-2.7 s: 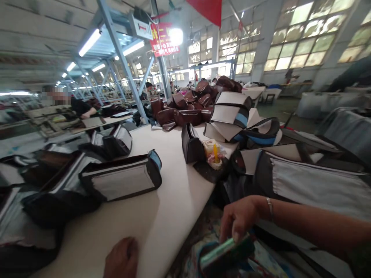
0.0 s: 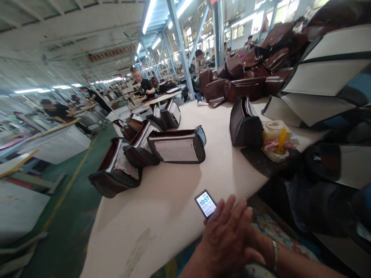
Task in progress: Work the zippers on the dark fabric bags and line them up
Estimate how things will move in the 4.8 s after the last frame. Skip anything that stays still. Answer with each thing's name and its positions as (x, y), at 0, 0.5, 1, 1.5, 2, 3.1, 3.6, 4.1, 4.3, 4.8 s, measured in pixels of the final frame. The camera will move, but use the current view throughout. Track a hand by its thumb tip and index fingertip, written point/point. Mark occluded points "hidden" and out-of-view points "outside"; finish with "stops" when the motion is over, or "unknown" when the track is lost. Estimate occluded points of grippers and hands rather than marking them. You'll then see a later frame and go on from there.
green keypad mobile phone: (211, 212) (216, 219) (222, 227) (221, 222) (224, 219) (222, 209) (216, 207) (210, 200) stops
left hand: (263, 265)/(248, 212) (250, 239)/(239, 200) (223, 200)/(219, 185) (196, 192)/(195, 185) unknown

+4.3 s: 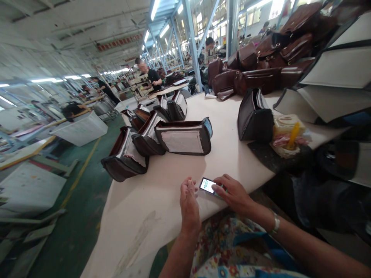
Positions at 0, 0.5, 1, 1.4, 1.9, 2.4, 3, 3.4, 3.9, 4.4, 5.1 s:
left hand: (189, 182)/(191, 178) (190, 184)/(205, 189) (212, 196)/(211, 199) (207, 200)/(208, 206) (200, 180)/(198, 186) (201, 180)/(198, 185) (202, 179)/(198, 185) (202, 179)/(199, 185) (201, 179)/(200, 180) (207, 183)/(206, 182) (225, 204)/(216, 183)
right hand: (213, 187)/(212, 188) (212, 195)/(218, 204) (217, 202)/(221, 208) (220, 197)/(224, 207) (213, 185)/(217, 187) (213, 185)/(217, 185) (213, 185)/(217, 184) (213, 185)/(216, 184) (213, 185)/(216, 183) (212, 184)/(215, 183) (215, 173)/(216, 176)

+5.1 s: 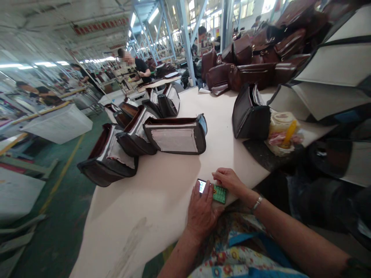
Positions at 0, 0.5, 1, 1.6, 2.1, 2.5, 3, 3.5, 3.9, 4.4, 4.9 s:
green keypad mobile phone: (212, 191) (212, 191) (212, 191) (212, 191) (209, 192) (209, 192) (215, 197) (243, 229) (250, 239) (244, 235) (245, 235)
left hand: (222, 209)/(212, 186) (224, 213)/(216, 188) (206, 211)/(195, 192) (212, 203)/(204, 184) (200, 193)/(197, 181) (188, 193)/(187, 182) (215, 195)/(218, 189) (250, 229)/(250, 221) (253, 240)/(252, 236) (253, 237)/(252, 223) (254, 239)/(253, 220)
right hand: (211, 175)/(212, 178) (213, 174)/(213, 178) (216, 192)/(210, 184) (212, 208)/(203, 194) (217, 207)/(209, 196) (217, 201)/(213, 182) (223, 209)/(225, 187) (230, 231)/(217, 176) (230, 211)/(231, 212) (233, 211)/(219, 191) (235, 183)/(223, 196)

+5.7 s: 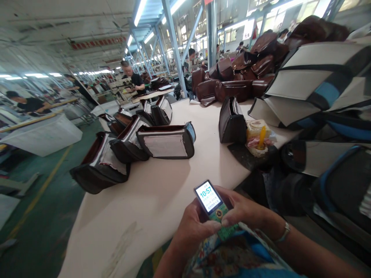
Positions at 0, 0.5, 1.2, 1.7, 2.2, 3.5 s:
green keypad mobile phone: (216, 208) (217, 213) (228, 238) (228, 238) (223, 231) (220, 232)
left hand: (224, 226)/(221, 198) (225, 235)/(224, 204) (226, 235)/(229, 217) (230, 236)/(228, 217) (222, 229)/(218, 208) (224, 246)/(217, 209)
right hand: (226, 227)/(204, 195) (222, 231)/(203, 195) (232, 234)/(216, 219) (240, 237)/(216, 220) (229, 224)/(212, 217) (225, 218)/(213, 205)

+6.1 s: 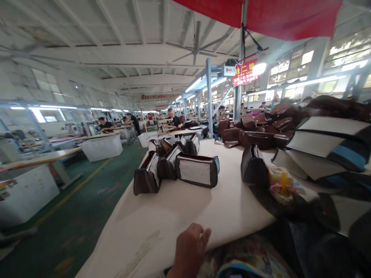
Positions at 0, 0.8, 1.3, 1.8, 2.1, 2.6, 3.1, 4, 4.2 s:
dark fabric bag with grey lining and blue end: (197, 171) (197, 171) (197, 170) (198, 171) (200, 179) (210, 187) (222, 201) (224, 207) (224, 209)

